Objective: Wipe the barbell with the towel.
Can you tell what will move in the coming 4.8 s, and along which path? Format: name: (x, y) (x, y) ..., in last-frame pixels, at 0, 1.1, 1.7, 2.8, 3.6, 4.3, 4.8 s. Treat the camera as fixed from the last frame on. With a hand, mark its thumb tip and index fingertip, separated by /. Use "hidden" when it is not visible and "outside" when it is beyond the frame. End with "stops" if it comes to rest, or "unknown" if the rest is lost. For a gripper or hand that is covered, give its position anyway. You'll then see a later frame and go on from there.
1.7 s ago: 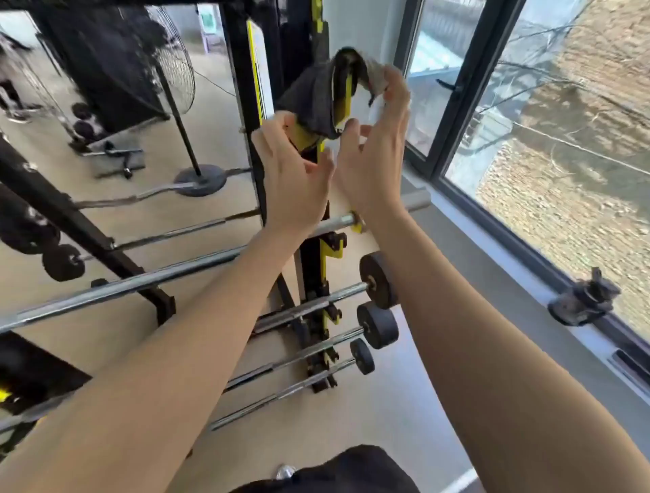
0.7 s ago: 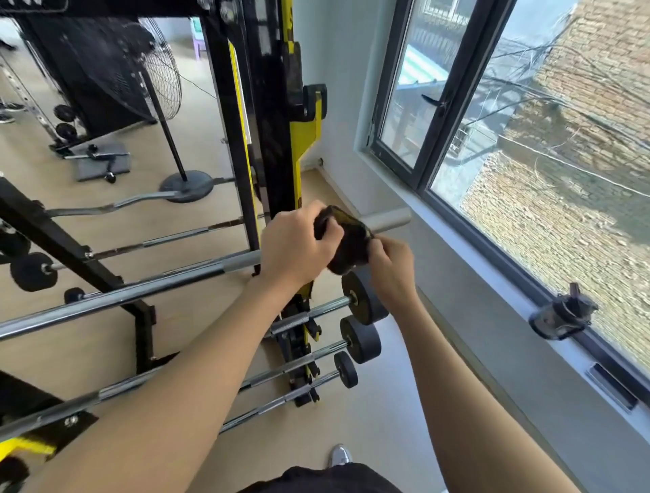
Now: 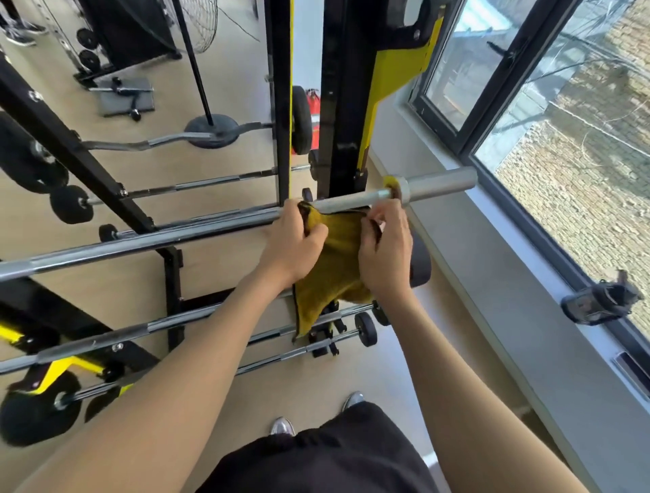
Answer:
yellow and grey towel: (333, 262) (427, 194) (456, 192) (431, 187) (391, 225) (361, 193) (337, 191)
left hand: (319, 220)/(312, 220) (411, 150)/(411, 145) (398, 150)/(401, 155) (322, 175)/(328, 191) (286, 194)/(299, 202) (272, 180)/(281, 194) (296, 167)/(305, 172)
right hand: (372, 221)/(373, 217) (415, 176)/(411, 187) (451, 163)/(453, 180) (384, 186)/(383, 188) (347, 207)/(358, 195) (301, 209)/(286, 180) (320, 193)/(310, 162)

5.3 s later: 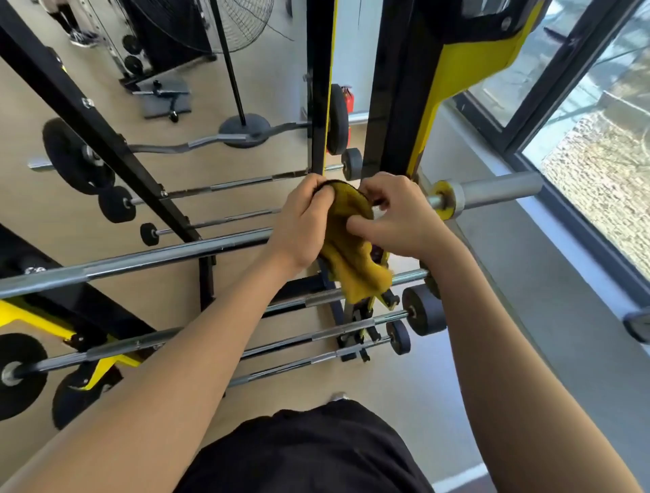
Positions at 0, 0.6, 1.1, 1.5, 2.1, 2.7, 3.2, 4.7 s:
yellow and grey towel: (352, 242) (360, 228) (352, 233) (261, 250) (231, 262) (262, 246) (209, 256) (94, 293)
left hand: (328, 188)/(336, 204) (325, 198)/(329, 183) (309, 203)/(318, 188) (242, 186)/(262, 190) (186, 191)/(203, 204) (72, 237)/(98, 246) (71, 230)/(94, 239) outside/(5, 246)
right hand: (346, 219)/(360, 220) (391, 185)/(386, 188) (362, 203)/(368, 214) (240, 233)/(262, 242) (200, 250)/(218, 245) (250, 218)/(261, 243) (213, 258)/(207, 234) (64, 298)/(51, 269)

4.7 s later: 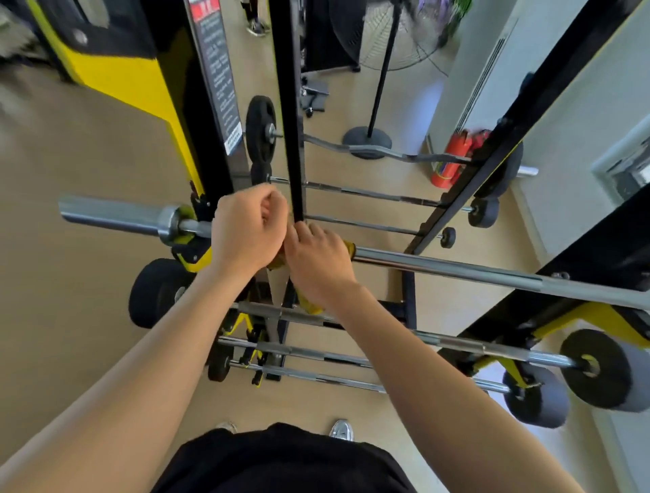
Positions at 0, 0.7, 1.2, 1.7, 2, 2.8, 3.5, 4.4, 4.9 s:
yellow and grey towel: (310, 266) (138, 196) (181, 217) (96, 195) (44, 196) (104, 232) (110, 224) (163, 210) (168, 233)
left hand: (278, 188)/(284, 207) (89, 176)/(109, 191) (54, 188)/(83, 193) (46, 208)/(63, 198) (27, 164)/(42, 197) (56, 180)/(56, 178) (24, 198)/(34, 217) (87, 203)/(114, 203) (121, 194)/(146, 201)
right hand: (287, 262)/(288, 234) (134, 221)/(145, 194) (125, 226)/(136, 210) (90, 182)/(100, 176) (35, 181)/(51, 177) (132, 179)/(130, 172) (51, 194)/(111, 208) (141, 239)/(146, 200) (169, 250)/(171, 233)

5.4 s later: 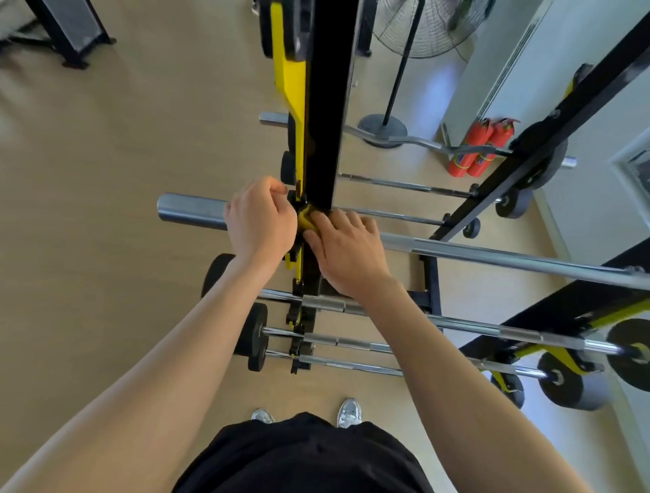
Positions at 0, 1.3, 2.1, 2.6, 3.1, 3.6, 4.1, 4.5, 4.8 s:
yellow and grey towel: (317, 222) (386, 255) (404, 242) (365, 248) (361, 233) (360, 234) (365, 233) (356, 232) (342, 244)
left hand: (271, 192)/(283, 189) (286, 202)/(288, 198) (289, 204)/(289, 200) (285, 205)/(289, 199) (286, 205)/(289, 199) (289, 207)/(288, 199) (291, 208)/(289, 203) (286, 204)/(288, 196) (282, 209)/(287, 195)
right hand: (311, 229)/(316, 223) (378, 248)/(384, 246) (391, 250)/(395, 232) (335, 238)/(357, 247) (356, 247)/(361, 234) (355, 249)/(355, 223) (347, 244)/(350, 223) (335, 246)/(338, 225) (318, 242)/(335, 242)

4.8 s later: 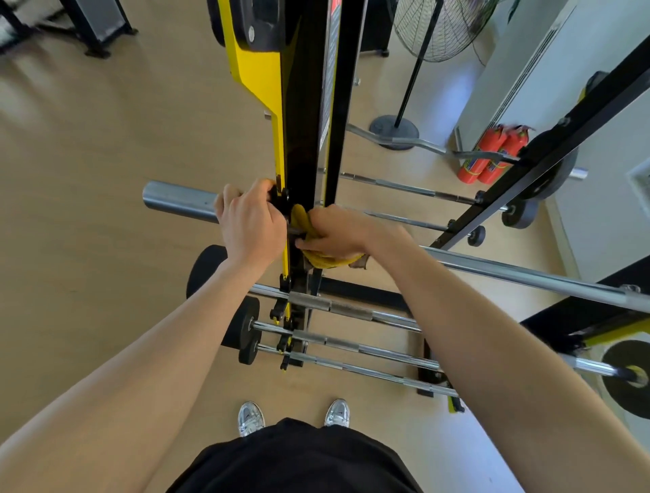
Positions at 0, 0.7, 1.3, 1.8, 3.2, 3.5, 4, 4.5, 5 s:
yellow and grey towel: (323, 242) (297, 214) (308, 236) (321, 236) (609, 299) (640, 304) (648, 308) (637, 311) (612, 315)
left hand: (262, 203)/(270, 190) (259, 198)/(272, 189) (262, 198)/(273, 187) (266, 201)/(273, 186) (519, 248)/(514, 260) (601, 275)/(589, 282) (610, 287)/(594, 282) (583, 303)/(586, 278) (580, 304)/(587, 279)
right hand: (298, 239)/(316, 240) (279, 206)/(307, 229) (289, 228)/(306, 232) (311, 243)/(319, 220) (624, 280)/(618, 304) (618, 284)/(598, 293) (611, 299)/(603, 283) (649, 279)/(640, 304) (625, 263)/(623, 288)

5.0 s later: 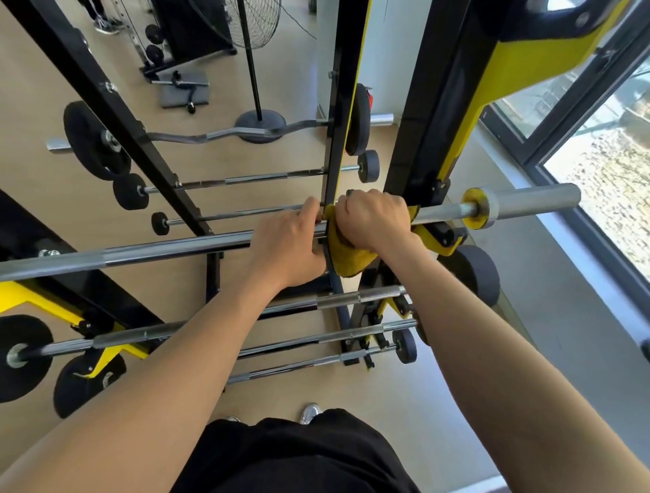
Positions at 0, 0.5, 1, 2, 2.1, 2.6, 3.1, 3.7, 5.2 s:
yellow and grey towel: (355, 242) (360, 235) (368, 219) (359, 224) (361, 236) (366, 235) (433, 218) (452, 210) (349, 231)
left hand: (320, 244)/(314, 218) (316, 247)/(313, 219) (338, 235)/(317, 220) (335, 233)/(321, 223) (335, 232)/(321, 229) (327, 205)/(306, 240) (336, 210)/(329, 227) (357, 213)/(351, 223) (257, 239)/(255, 237)
right hand: (343, 191)/(357, 214) (353, 194)/(367, 221) (373, 205)/(378, 223) (359, 199)/(368, 225) (352, 191)/(369, 218) (364, 189)/(376, 219) (459, 205)/(450, 220) (471, 198)/(474, 203) (349, 239)/(350, 218)

